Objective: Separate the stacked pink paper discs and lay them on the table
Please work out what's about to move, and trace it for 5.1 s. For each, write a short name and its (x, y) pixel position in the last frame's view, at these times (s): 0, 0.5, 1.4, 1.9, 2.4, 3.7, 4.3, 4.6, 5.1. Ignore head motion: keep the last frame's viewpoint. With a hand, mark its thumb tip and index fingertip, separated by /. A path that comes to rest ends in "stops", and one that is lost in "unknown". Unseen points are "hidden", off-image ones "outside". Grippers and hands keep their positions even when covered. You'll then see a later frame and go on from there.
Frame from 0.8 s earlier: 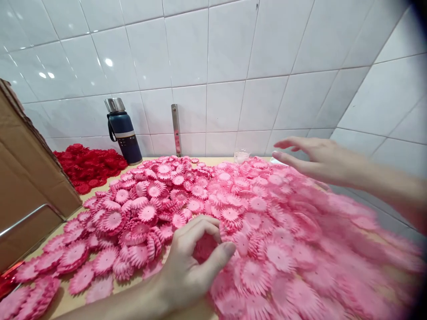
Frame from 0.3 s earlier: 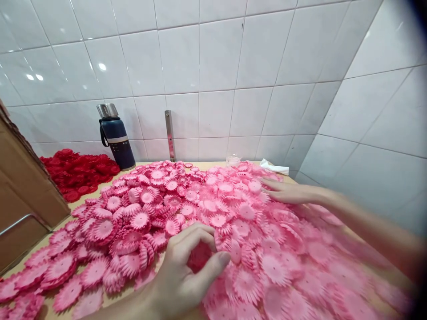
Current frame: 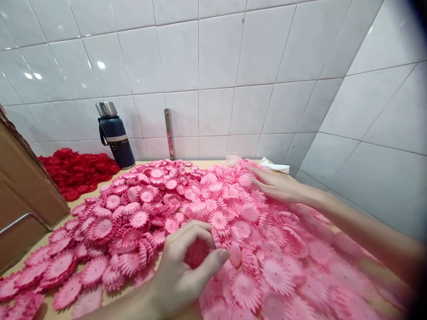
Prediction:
small stack of pink paper discs: (219, 242) (205, 227) (209, 229) (211, 232) (205, 224) (207, 225) (203, 225) (208, 242) (209, 230)
single pink paper disc: hidden hidden hidden hidden hidden hidden (216, 207) (227, 185) hidden
left hand: (222, 250)/(213, 257) (208, 228)/(210, 238) (208, 228)/(210, 241) (209, 232)/(213, 244) (201, 226)/(205, 238) (206, 229)/(213, 234) (198, 229)/(201, 246) (203, 243)/(194, 259) (201, 231)/(207, 230)
right hand: (247, 179)/(243, 170) (223, 210)/(229, 221) (214, 241)/(214, 244) (217, 245)/(216, 246) (222, 228)/(224, 237) (221, 230)/(224, 243) (233, 201)/(231, 211) (238, 196)/(242, 203) (224, 228)/(216, 234)

